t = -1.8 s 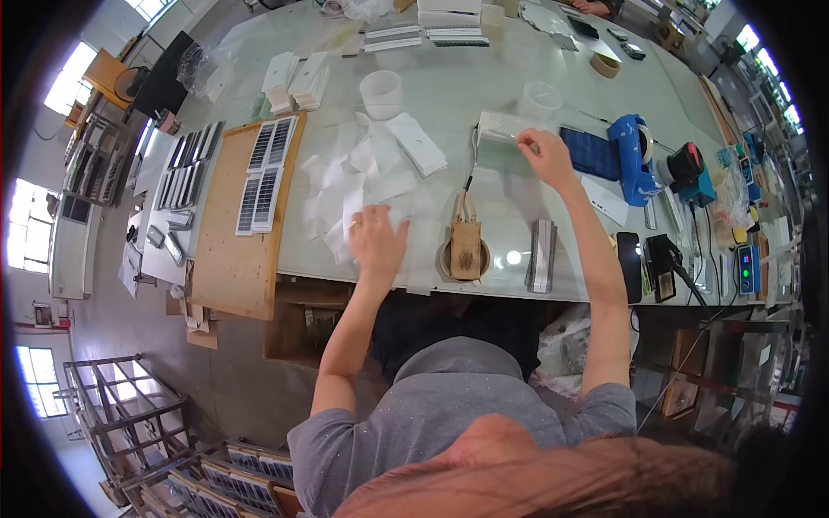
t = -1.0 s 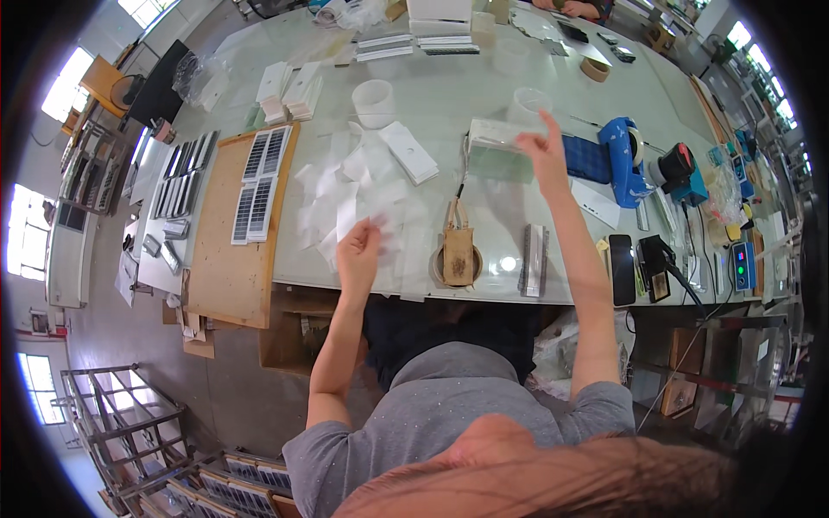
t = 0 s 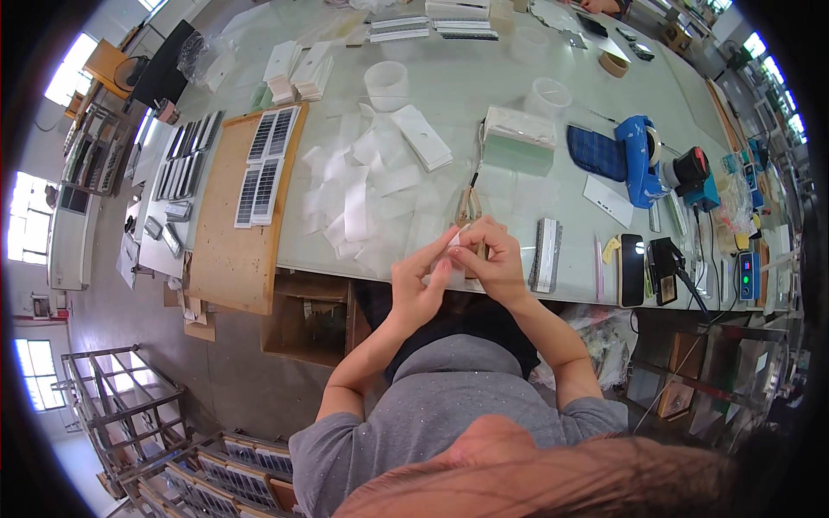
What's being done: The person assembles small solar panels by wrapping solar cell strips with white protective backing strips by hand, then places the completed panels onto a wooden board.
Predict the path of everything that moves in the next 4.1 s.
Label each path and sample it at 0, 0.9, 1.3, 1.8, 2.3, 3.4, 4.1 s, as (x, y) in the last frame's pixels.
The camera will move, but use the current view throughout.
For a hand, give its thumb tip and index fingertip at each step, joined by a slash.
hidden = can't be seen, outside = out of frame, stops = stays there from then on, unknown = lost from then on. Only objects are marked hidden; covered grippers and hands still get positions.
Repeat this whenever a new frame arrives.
small solar cell panel: (548, 254) (548, 254) (548, 254) (548, 254) (548, 254) (548, 256) (470, 245)
translucent film strip: (455, 242) (458, 269) (466, 254) (471, 243) (468, 242) (468, 248) hidden
left hand: (448, 256)/(451, 229) (466, 307)/(446, 235) (461, 283)/(452, 245) (455, 288)/(457, 282) (452, 284)/(451, 279) (455, 302)/(465, 286) (456, 305)/(468, 288)
right hand: (452, 250)/(459, 246) (478, 274)/(482, 270) (472, 251)/(480, 251) (478, 229)/(487, 226) (474, 225)/(486, 222) (549, 246)/(560, 221) (472, 228)/(479, 211)

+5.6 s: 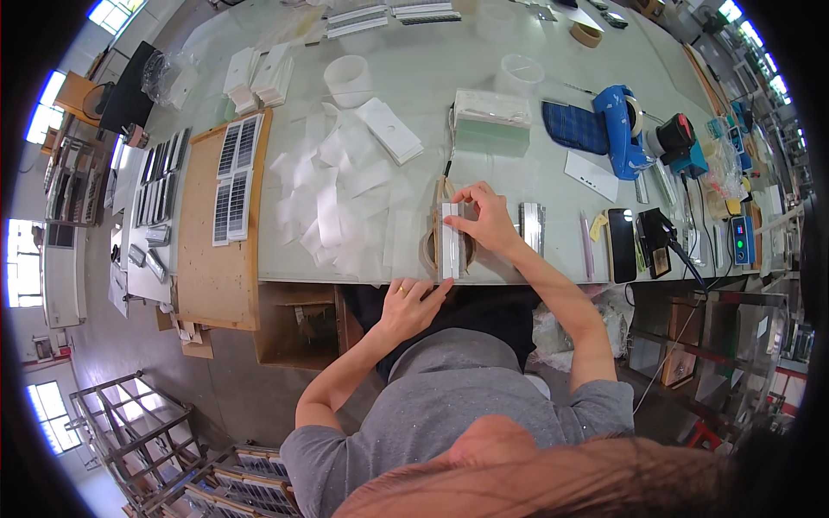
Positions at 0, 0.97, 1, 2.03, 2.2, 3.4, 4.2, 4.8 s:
small solar cell panel: (451, 241) (451, 243) (451, 243) hidden hidden (455, 255) (445, 253) (444, 256)
white backing strip: (389, 129) (390, 126) (390, 126) (451, 241) (451, 241) hidden hidden hidden
left hand: (439, 298)/(451, 281) (408, 151)/(395, 138) (406, 152)/(394, 139) (436, 288)/(435, 285) (435, 287)/(435, 285) (417, 226)/(447, 225) (429, 252)/(405, 238) (433, 248)/(412, 228)
right hand: (447, 221)/(458, 202) (447, 224)/(453, 217) (447, 224)/(453, 217) (455, 235)/(470, 230) (453, 234)/(468, 228) (459, 223)/(462, 217) (471, 214)/(490, 205) (493, 119)/(497, 113)

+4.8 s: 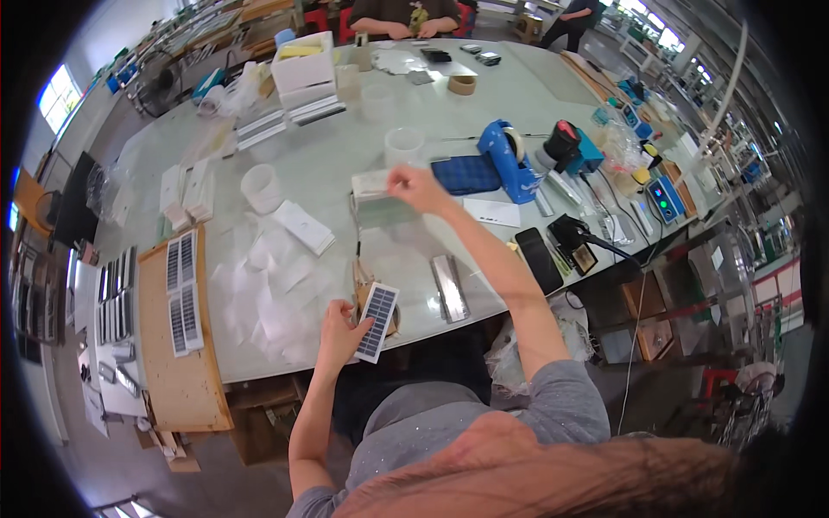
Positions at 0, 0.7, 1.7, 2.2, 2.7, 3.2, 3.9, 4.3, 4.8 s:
small solar cell panel: (376, 321) (183, 334) (177, 320) stops
translucent film strip: hidden hidden (319, 317) (366, 310) (370, 334) (379, 344) (379, 305) stops
left hand: (370, 319)/(347, 306) (181, 330)/(177, 320) (307, 308)/(305, 305) (360, 321)/(354, 303) (355, 322)/(359, 315) (390, 353)/(357, 310) (386, 350)/(385, 347) stops
right hand: (394, 190)/(395, 184) (392, 292)/(392, 263) (355, 313)/(355, 297) (366, 311)/(378, 301) (383, 335)/(387, 329) (395, 332)/(395, 329) (386, 277)/(391, 274) (383, 277)/(389, 273) (426, 268)/(428, 248)

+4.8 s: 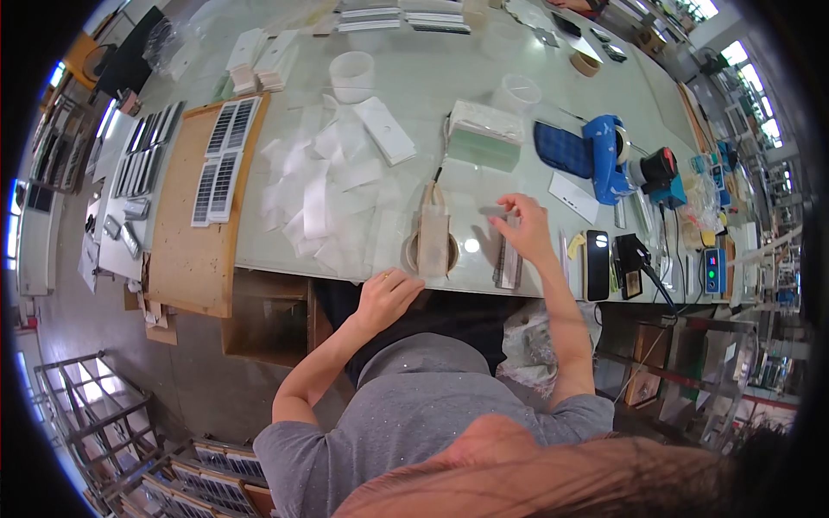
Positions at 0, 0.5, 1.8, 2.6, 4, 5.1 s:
small solar cell panel: (509, 263) (521, 249) (437, 242) (437, 244) (441, 247) hidden
white backing strip: (385, 129) (385, 129) (385, 129) (385, 129) (388, 125) (440, 241)
left hand: (420, 288)/(419, 284) (423, 298)/(430, 287) (422, 302)/(432, 285) (423, 303)/(431, 283) (406, 167)/(400, 156) (420, 286)/(424, 280)
right hand: (492, 224)/(501, 204) (517, 243)/(529, 220) (439, 223)/(444, 209) (438, 224)/(445, 208) (439, 230)/(452, 211) (440, 228)/(450, 230)

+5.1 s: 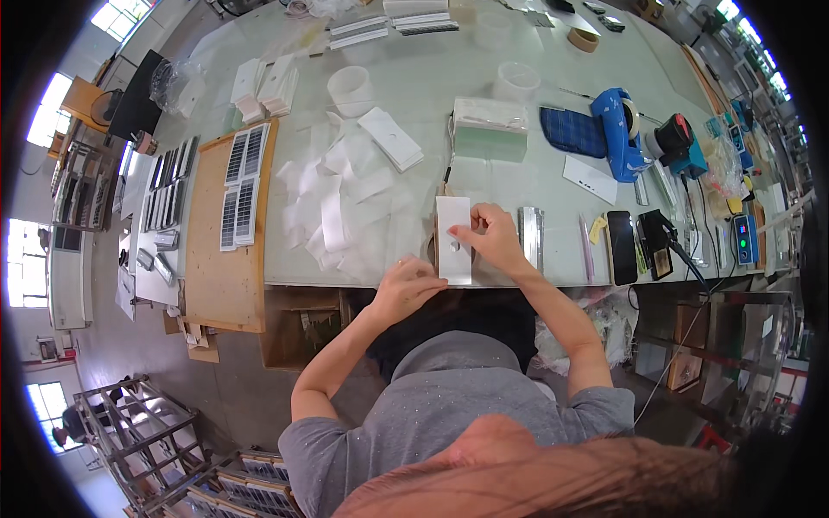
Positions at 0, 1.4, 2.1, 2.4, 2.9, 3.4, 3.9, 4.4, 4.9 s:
small solar cell panel: hidden (464, 232) (452, 255) (450, 256) (451, 256) (258, 223) (226, 219) stops
left hand: (440, 287)/(444, 281) (441, 239)/(448, 226) (432, 250)/(443, 251) (432, 252)/(444, 251) (432, 252)/(443, 250) (253, 224)/(258, 221) (214, 219)/(211, 214) (354, 226)/(335, 222) (346, 217)/(339, 211)
right hand: (454, 228)/(465, 229) (465, 235)/(475, 222) (463, 232)/(465, 229) (472, 229)/(473, 233) (471, 221)/(467, 227) (491, 215)/(486, 218) (490, 181)/(490, 181) (502, 127)/(503, 120) (482, 126)/(482, 121)

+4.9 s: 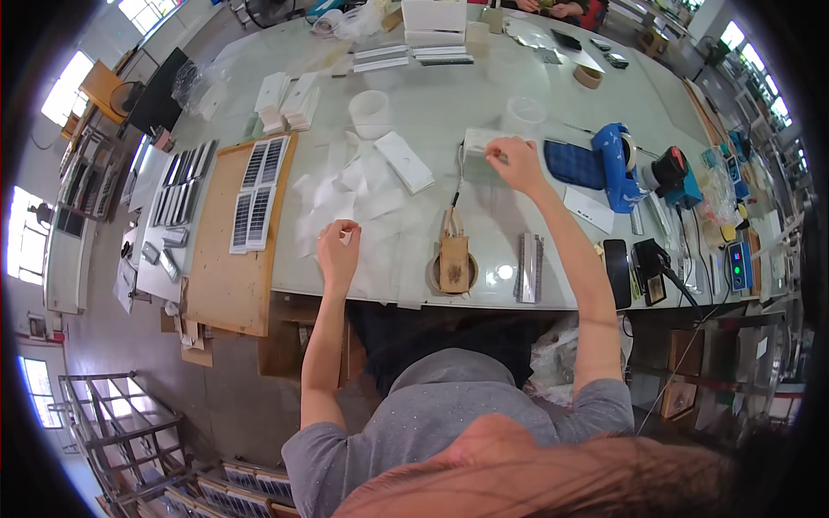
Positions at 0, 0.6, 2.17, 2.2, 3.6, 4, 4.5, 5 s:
translucent film strip: (347, 237) (359, 248) (458, 262) stops
left hand: (359, 231)/(351, 225) (351, 224)/(349, 220) (451, 313)/(452, 303) (451, 315)/(452, 303) (514, 344)/(522, 323) (511, 343)/(515, 319) (509, 339)/(514, 315) (505, 337)/(510, 316)
right hand: (493, 155)/(493, 151) (474, 244)/(479, 210) (478, 232)/(486, 219) (485, 233)/(494, 219) (527, 269)/(539, 235) (528, 267)/(538, 237) (528, 259)/(541, 239) (533, 257)/(543, 239)

